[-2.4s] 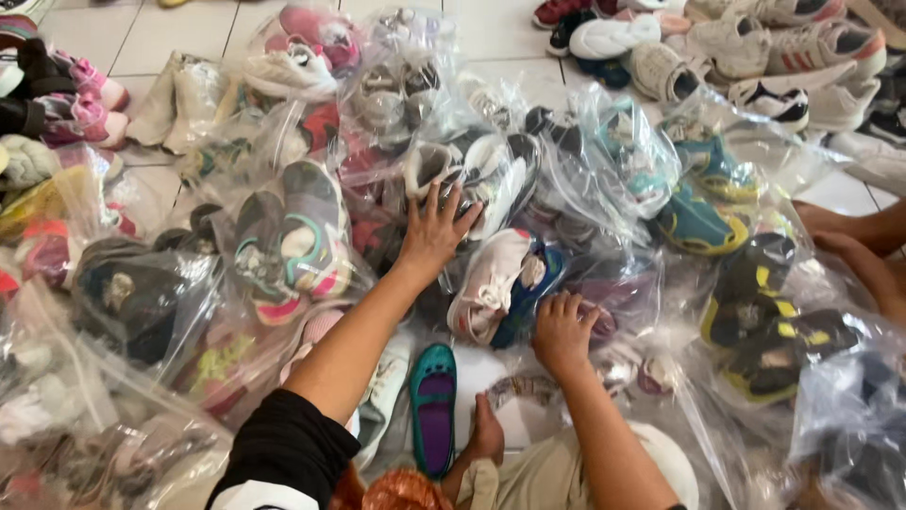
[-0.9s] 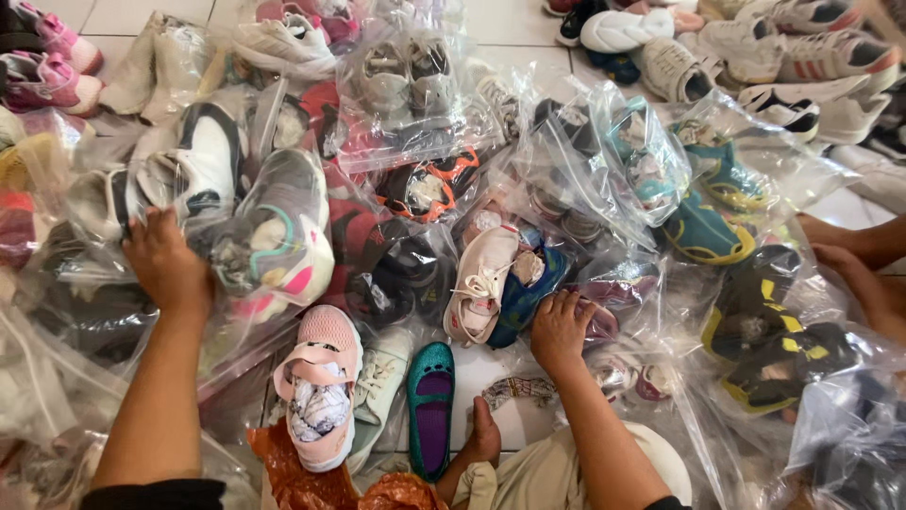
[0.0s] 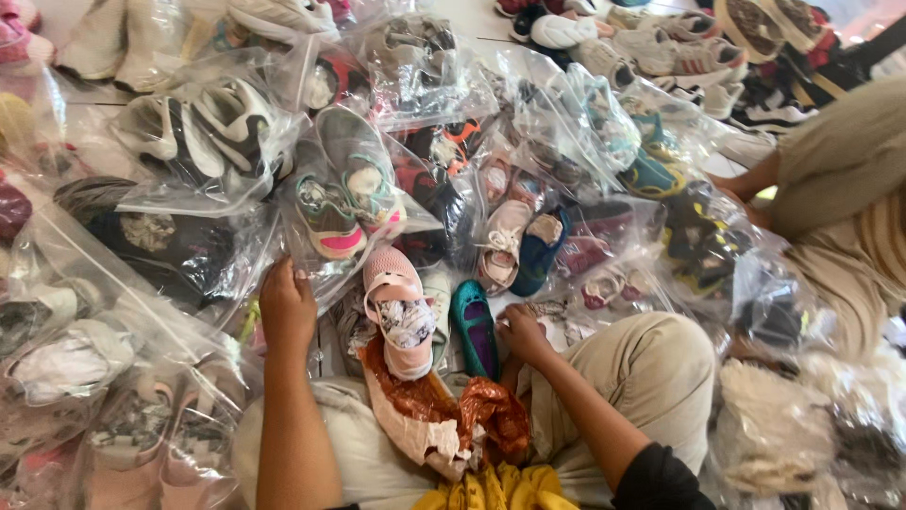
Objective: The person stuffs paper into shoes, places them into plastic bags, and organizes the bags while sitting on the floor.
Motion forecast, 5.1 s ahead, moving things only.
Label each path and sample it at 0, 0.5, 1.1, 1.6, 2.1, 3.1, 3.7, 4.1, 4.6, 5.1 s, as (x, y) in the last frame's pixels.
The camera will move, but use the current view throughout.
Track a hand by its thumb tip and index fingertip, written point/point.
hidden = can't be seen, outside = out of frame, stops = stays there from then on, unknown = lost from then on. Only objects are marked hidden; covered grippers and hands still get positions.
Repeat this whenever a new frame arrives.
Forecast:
pale pink lace-up sneaker: (504, 244) (509, 240) (504, 260) (494, 269) stops
blue and green slip-on shoe: (541, 249) (541, 249) (544, 256) (522, 280) (516, 287) (524, 273) stops
bag of maroon New Balance sneakers: (597, 238) (597, 238) (597, 238) (597, 238) (597, 238) (506, 340) (468, 347) (474, 345) stops
left hand: (299, 277)/(292, 261) (306, 270)/(300, 255) (312, 263)/(306, 256) (306, 268)/(302, 265) (311, 293)/(303, 279) (472, 400)/(462, 362) (397, 367)/(390, 355) (404, 365)/(392, 357) (398, 364)/(387, 360) (402, 369)/(398, 365)
right hand: (493, 324)/(498, 317) (485, 280)/(501, 278) (510, 269)/(522, 283) (529, 275)/(531, 248) (528, 275)/(529, 264) (533, 424)/(537, 416) (649, 432)/(649, 418) (667, 391)/(677, 371) (656, 314)/(688, 312) (586, 297)/(593, 287)

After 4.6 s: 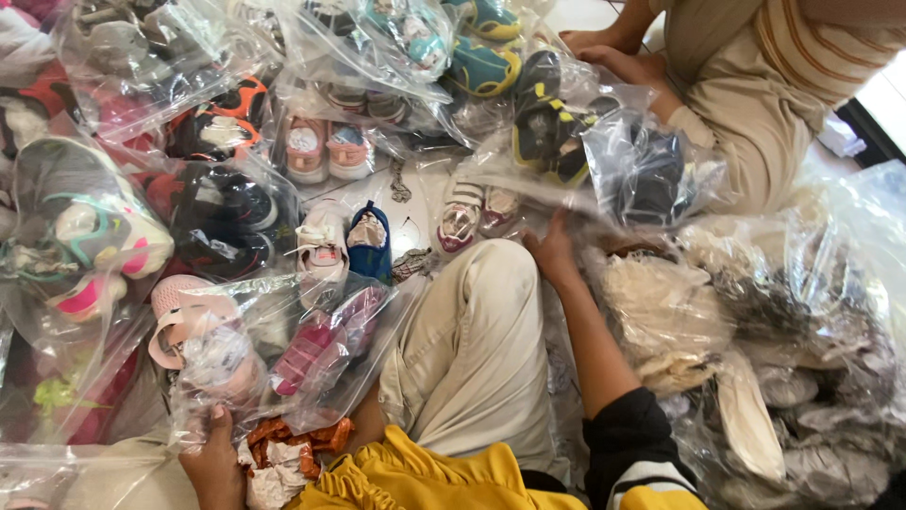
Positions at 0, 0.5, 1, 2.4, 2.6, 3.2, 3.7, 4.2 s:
bag of maroon New Balance sneakers: (323, 344) (327, 348) (330, 347) (314, 362) (299, 380) (293, 367) (299, 369) (332, 347)
bag of black shoes with paper stuffing: (347, 35) (347, 35) (347, 35) (302, 202) (304, 233) (318, 247) (364, 325) outside
bag of white and maroon toddler shoes: (478, 213) (474, 208) (438, 227) stops
left hand: (220, 406)/(214, 403) (225, 410)/(225, 404) (232, 409)/(234, 406) (237, 400)/(229, 392) (239, 402)/(232, 393) (231, 402)/(225, 389) (237, 402)/(236, 390) (235, 398)/(240, 389)
right hand: (525, 232)/(560, 216) (441, 243)/(453, 225) (413, 242)/(407, 253) (301, 334)/(311, 347) (306, 377)/(319, 386) (335, 391)/(298, 315) (454, 297)/(448, 255) outside

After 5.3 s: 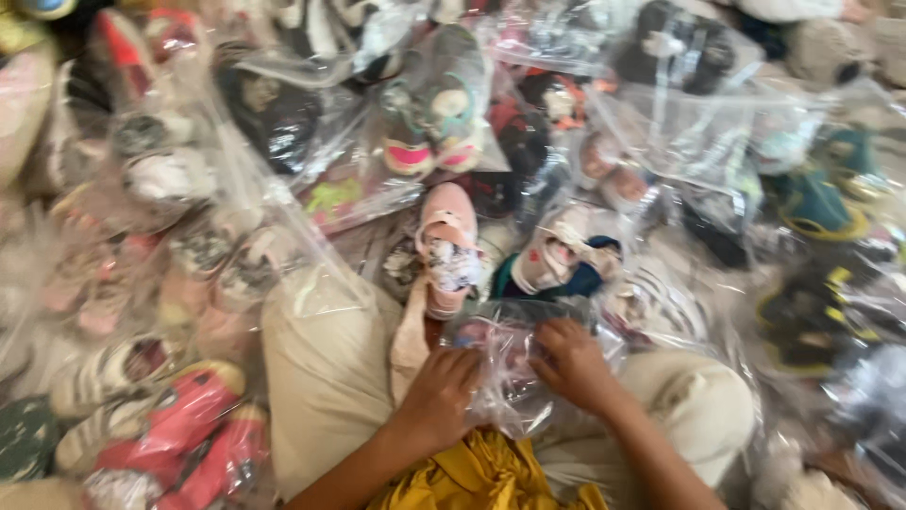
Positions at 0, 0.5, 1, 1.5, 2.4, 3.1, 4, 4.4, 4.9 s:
pale pink lace-up sneaker: (552, 252) (552, 252) (549, 244) (507, 259) stops
blue and green slip-on shoe: (587, 269) (587, 269) (587, 269) (587, 269) (587, 269) (580, 270) (578, 262) (580, 265) (583, 236)
bag of maroon New Balance sneakers: (521, 357) (517, 383) (502, 402) (489, 401) (492, 390) (495, 384) (494, 378) stops
bag of white and maroon toddler shoes: (654, 302) (654, 302) (654, 302) (654, 302) (681, 290) (675, 278) stops
left hand: (497, 418)/(491, 362) (446, 438)/(442, 430) (437, 458)/(429, 454) (422, 440)/(409, 440) (415, 441)/(418, 427) (417, 433)/(420, 426) (416, 425)/(412, 425) (413, 425)/(410, 423) (412, 425)/(414, 413)
right hand: (537, 360)/(537, 341) (588, 440)/(566, 390) (535, 277)/(552, 270) (495, 313)/(501, 304) (720, 253)/(736, 259) (604, 263)/(602, 253) (611, 270)/(609, 240) (621, 273)/(617, 250) (604, 257)/(614, 240)

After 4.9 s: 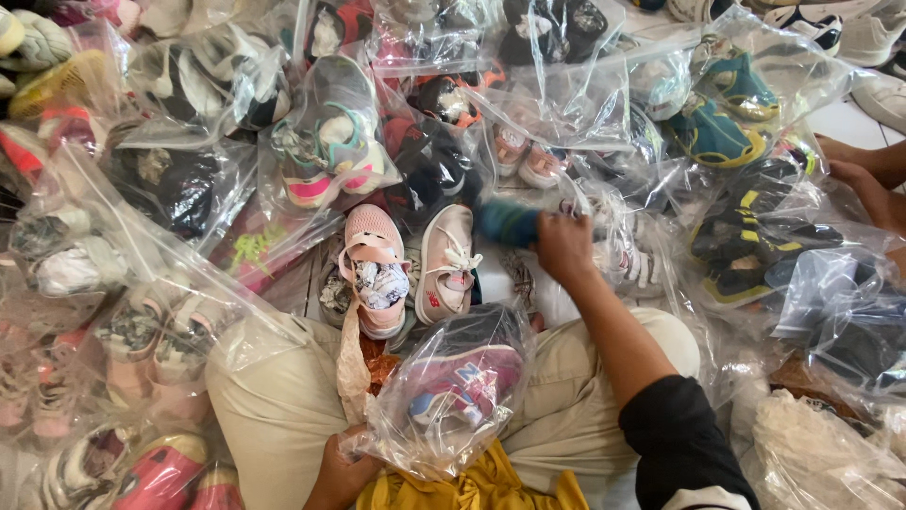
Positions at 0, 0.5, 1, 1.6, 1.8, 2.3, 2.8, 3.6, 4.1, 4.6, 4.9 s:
pale pink lace-up sneaker: (446, 264) (446, 264) (448, 273) (427, 269) (438, 269) (442, 261) (468, 273) stops
blue and green slip-on shoe: (515, 224) (517, 253) (527, 261) stops
bag of black and red Nike sneakers: (432, 167) (432, 167) (440, 165) (395, 141) (349, 108) (298, 119) (302, 131) (352, 151) (401, 178) (437, 194) (437, 194)
navy Adidas sandal: hidden hidden hidden (464, 189) (464, 189) (464, 189) (464, 189) (465, 170) (486, 198) (510, 291) (456, 330)
teal shoe with shiny blue stuffing: hidden hidden hidden hidden (416, 163) (416, 163) (416, 163) (437, 190) (498, 179) (591, 282) (569, 338)
left hand: (388, 451)/(390, 438) (403, 465)/(404, 434) (468, 201)/(458, 141) (340, 124)/(349, 92) (274, 77)/(277, 73) (188, 89)/(194, 97) (221, 97)/(226, 89) (284, 115)/(285, 115) (345, 153)/(342, 148) (475, 272)/(502, 249) (425, 334)/(424, 314)
right hand: (539, 240)/(544, 221) (505, 268)/(537, 265) (453, 316)/(466, 308) (455, 307)/(469, 302) (454, 305)/(464, 286) (459, 298)/(469, 291) (482, 228)/(484, 219) (442, 204)/(456, 182) (492, 201)/(513, 178) (560, 296)/(582, 254) (551, 371)/(557, 311)

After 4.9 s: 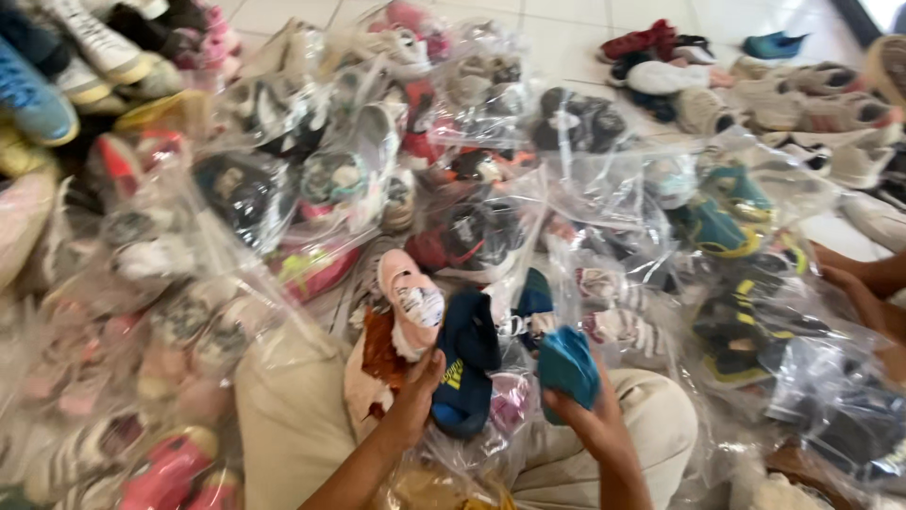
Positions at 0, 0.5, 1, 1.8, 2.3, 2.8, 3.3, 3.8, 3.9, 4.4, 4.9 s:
pale pink lace-up sneaker: (480, 316) (480, 316) (480, 316) (480, 316) (480, 316) (480, 316) (480, 316) (480, 316) (480, 316) (494, 324) (512, 313)
bag of maroon New Balance sneakers: (488, 418) (471, 392) (478, 386) (494, 409) (485, 421) (557, 278) (506, 163) (500, 167) stops
navy Adidas sandal: (464, 363) (374, 334) (297, 356) (303, 396) (299, 397) (302, 401) (313, 410) (299, 399) (302, 396) (471, 405) (471, 405)
teal shoe with shiny blue stuffing: (568, 371) (424, 459) (444, 428) (546, 393) (552, 414) (677, 191) (517, 218) (545, 325) (561, 314) (581, 329) (554, 364)
crumpled orange and white paper: (377, 366) (377, 366) (377, 366) (377, 366) (377, 366) (377, 366) (377, 366) (377, 366) (377, 366) (391, 365) (397, 368)
left hand: (438, 357)/(437, 344) (321, 350)/(358, 320) (249, 373)/(280, 342) (270, 399)/(295, 388) (262, 399)/(285, 384) (281, 416)/(293, 394) (292, 429)/(295, 405) (264, 405)/(283, 389) (267, 403)/(296, 386) (460, 397)/(449, 410) (455, 404)/(442, 393)
right hand: (550, 400)/(559, 350) (433, 491)/(423, 422) (439, 456)/(455, 406) (540, 423)/(555, 369) (523, 439)/(527, 389) (662, 207)/(651, 181) (499, 230)/(523, 219) (540, 356)/(547, 317) (556, 343)/(576, 314) (520, 330)/(529, 301) (518, 324)/(537, 295)

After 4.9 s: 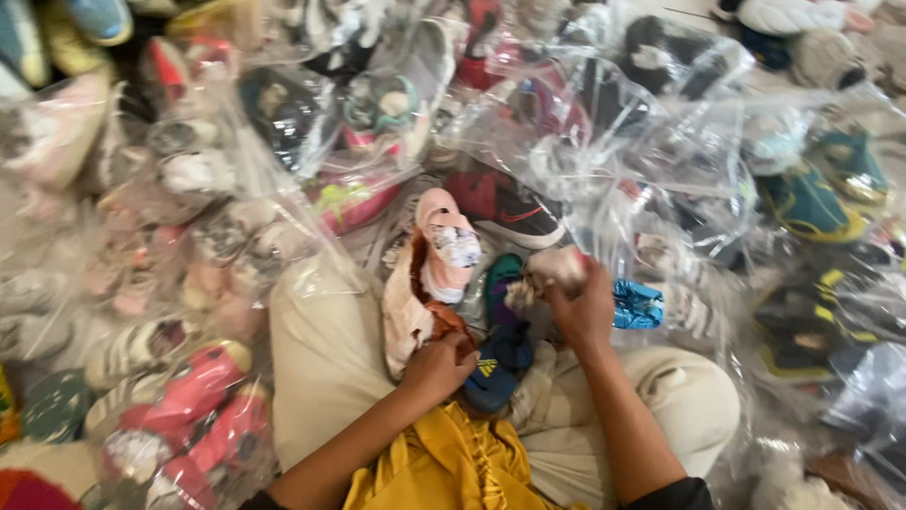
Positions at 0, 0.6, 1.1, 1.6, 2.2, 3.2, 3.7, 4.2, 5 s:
pale pink lace-up sneaker: (549, 273) (524, 291) (521, 300) (567, 273) (532, 284) stops
pink knit strap shoe: (446, 245) (446, 245) (447, 237) (372, 202) (308, 186) (650, 239) (638, 251) stops
crumpled orange and white paper: (422, 315) (420, 309) (407, 294) (407, 294) (407, 294) (430, 316) (473, 391) (448, 387) (478, 417)
left hand: (477, 357)/(465, 343) (478, 352)/(464, 333) (461, 291)/(448, 255) (404, 273)/(372, 284) (356, 264)/(316, 284) (426, 347)/(408, 297) (478, 386)/(474, 369) (446, 396)/(470, 360) (333, 459)/(307, 389)
right hand: (554, 286)/(580, 259) (564, 292)/(589, 270) (565, 304)/(581, 286) (615, 281)/(628, 277) (534, 298)/(576, 266) (652, 265)/(654, 258) (502, 362)/(506, 346) (487, 395)/(496, 393) (480, 428)/(488, 400)

